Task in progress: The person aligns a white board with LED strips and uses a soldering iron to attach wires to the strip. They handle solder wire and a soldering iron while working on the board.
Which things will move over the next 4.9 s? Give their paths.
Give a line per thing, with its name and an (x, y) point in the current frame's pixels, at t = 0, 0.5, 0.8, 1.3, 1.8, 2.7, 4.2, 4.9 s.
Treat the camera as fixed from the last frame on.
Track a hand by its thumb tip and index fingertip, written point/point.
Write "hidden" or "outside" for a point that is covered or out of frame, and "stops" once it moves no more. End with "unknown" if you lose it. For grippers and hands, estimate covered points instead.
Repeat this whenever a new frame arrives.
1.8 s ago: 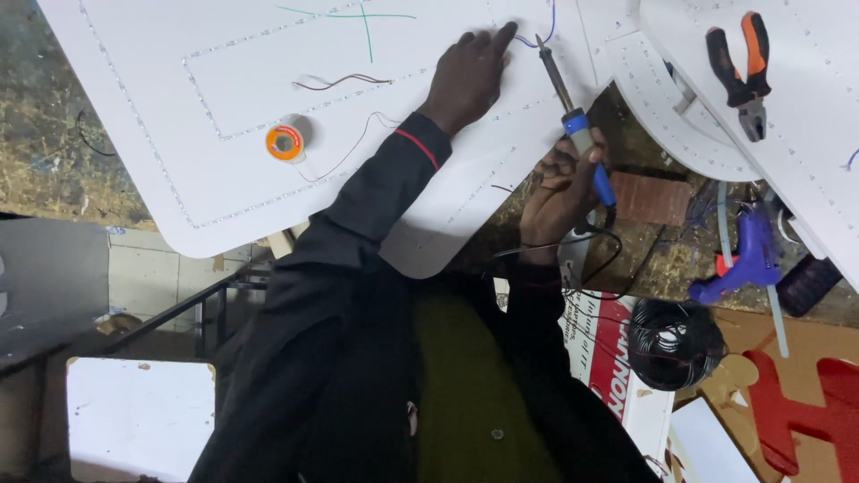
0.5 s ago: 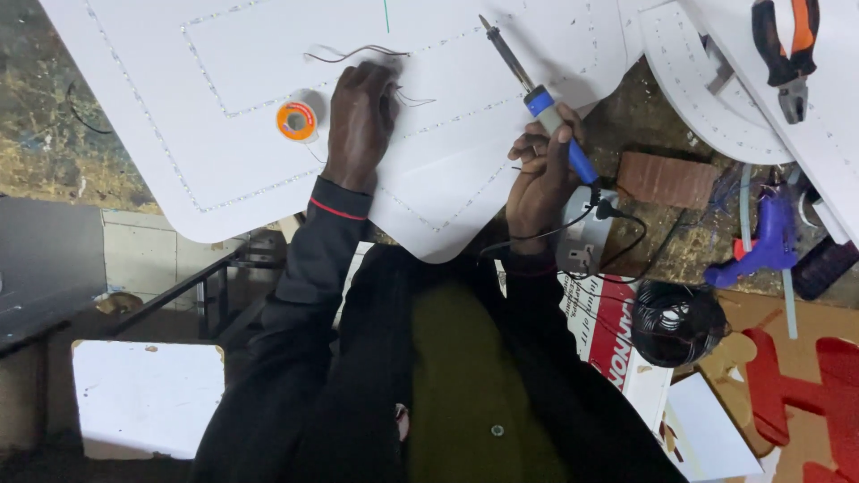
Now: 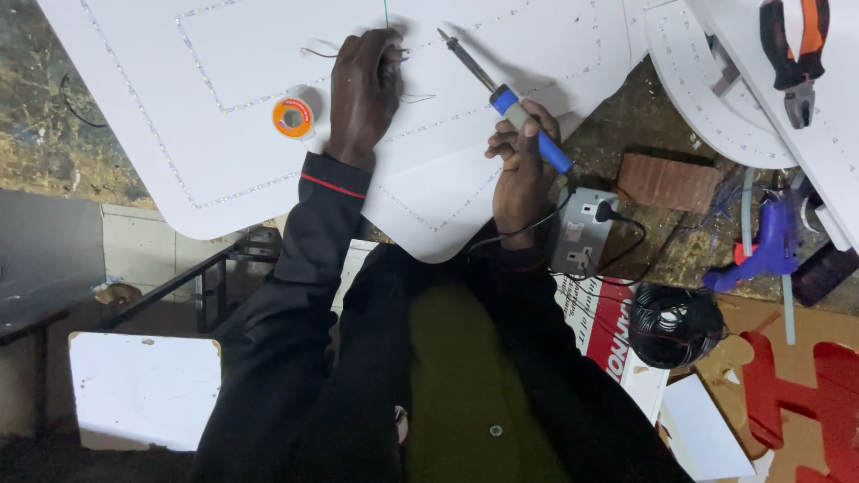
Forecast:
blue and grey soldering iron: (510, 105) (489, 106) (486, 104) (486, 105) (485, 106) (505, 104) (521, 110) (522, 111)
right hand: (534, 124)/(525, 102) (510, 120)/(502, 103) (509, 116)/(501, 102) (508, 118)/(500, 104) (508, 119)/(500, 105) (529, 120)/(519, 104) (546, 125)/(533, 110) (545, 127)/(537, 110)

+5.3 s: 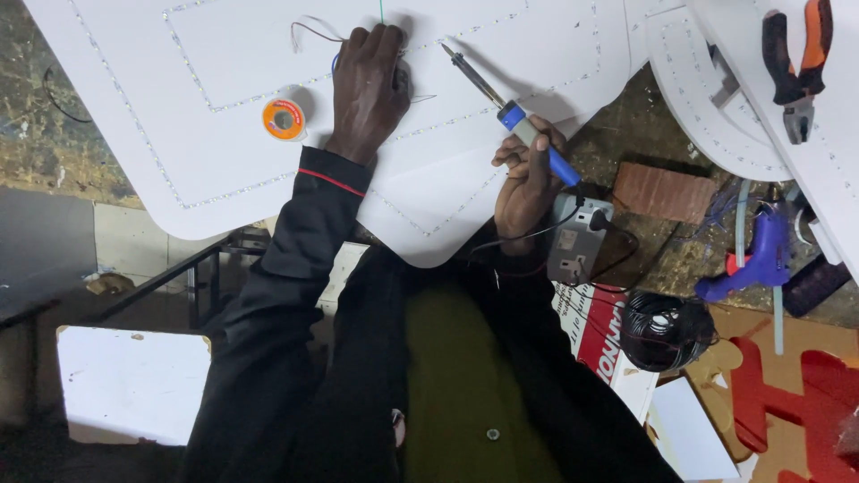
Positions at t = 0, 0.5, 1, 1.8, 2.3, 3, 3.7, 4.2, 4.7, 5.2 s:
blue and grey soldering iron: (518, 121) (516, 131) (494, 136) (457, 139) (546, 62) outside outside outside outside outside
orange spool of solder wire: (283, 118) (283, 118) (283, 118) (292, 111) (273, 48) outside outside outside stops
short blue wire: (334, 62) (353, 54) stops
left hand: (388, 71)/(399, 52) (338, 116)/(328, 82) (350, 137)/(357, 106) (308, 130)/(309, 118) outside outside outside outside stops
right hand: (542, 140)/(533, 119) (540, 148)/(531, 128) (505, 167)/(508, 141) (477, 176)/(476, 143) (566, 101)/(566, 64) outside outside outside outside outside

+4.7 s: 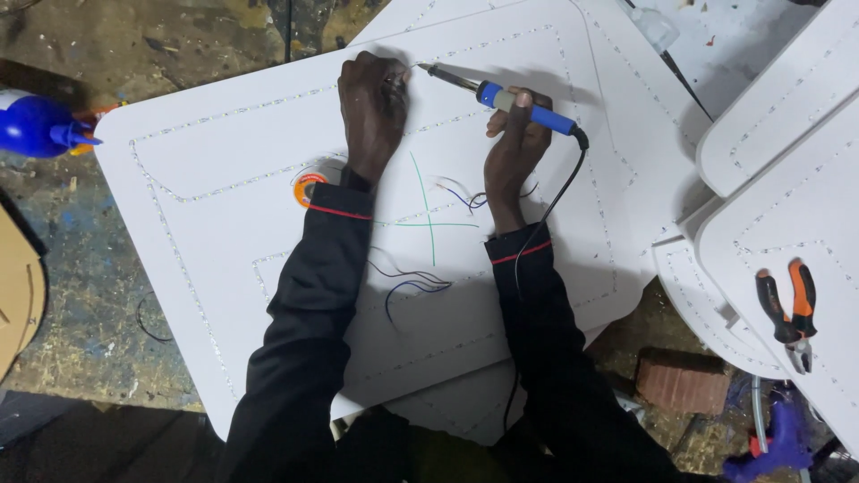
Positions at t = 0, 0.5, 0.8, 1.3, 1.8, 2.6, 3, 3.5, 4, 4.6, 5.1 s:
left hand: (389, 89)/(405, 81) (389, 88)/(406, 82) (391, 86)/(406, 81) (390, 77)/(404, 69) (395, 77)/(406, 71) (403, 68)/(406, 72) (388, 82)/(401, 65) (391, 85)/(398, 66) (391, 82)/(404, 66) (396, 76)/(407, 72) (401, 78)/(407, 71)

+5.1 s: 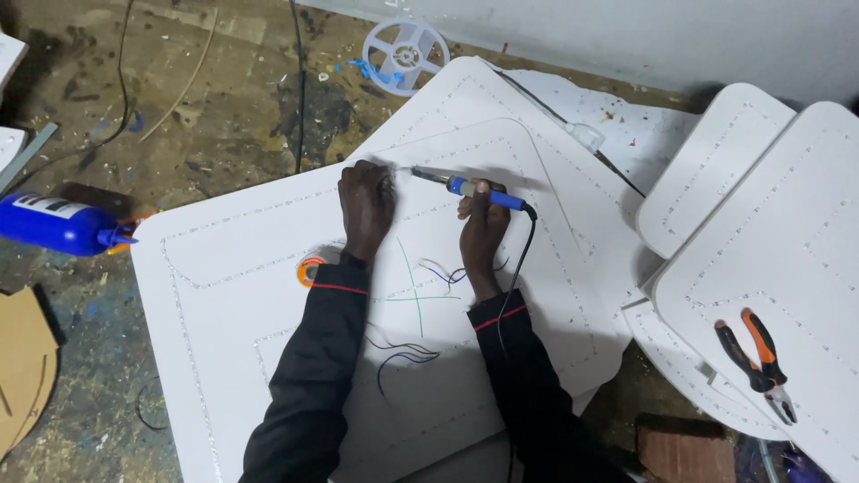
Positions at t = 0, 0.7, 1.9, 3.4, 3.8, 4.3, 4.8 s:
blue and grey soldering iron: (464, 188) (480, 179) (546, 206) (520, 220) (528, 217) (602, 195) (529, 178)
bunch of blue and brown wires: (448, 276) (448, 276) (482, 260) (447, 223) (447, 222) (407, 197) (394, 165)
left hand: (386, 183)/(391, 177) (377, 168)/(377, 170) (478, 245)/(463, 244) (433, 196)/(437, 199) (428, 198)/(434, 201) (384, 189)/(392, 184) (361, 155)/(370, 151)
right hand: (485, 184)/(471, 184) (506, 179)/(484, 177) (582, 215)/(555, 199) (554, 223)/(523, 213) (565, 222)/(530, 211) (626, 205)/(617, 196) (554, 184)/(540, 176)

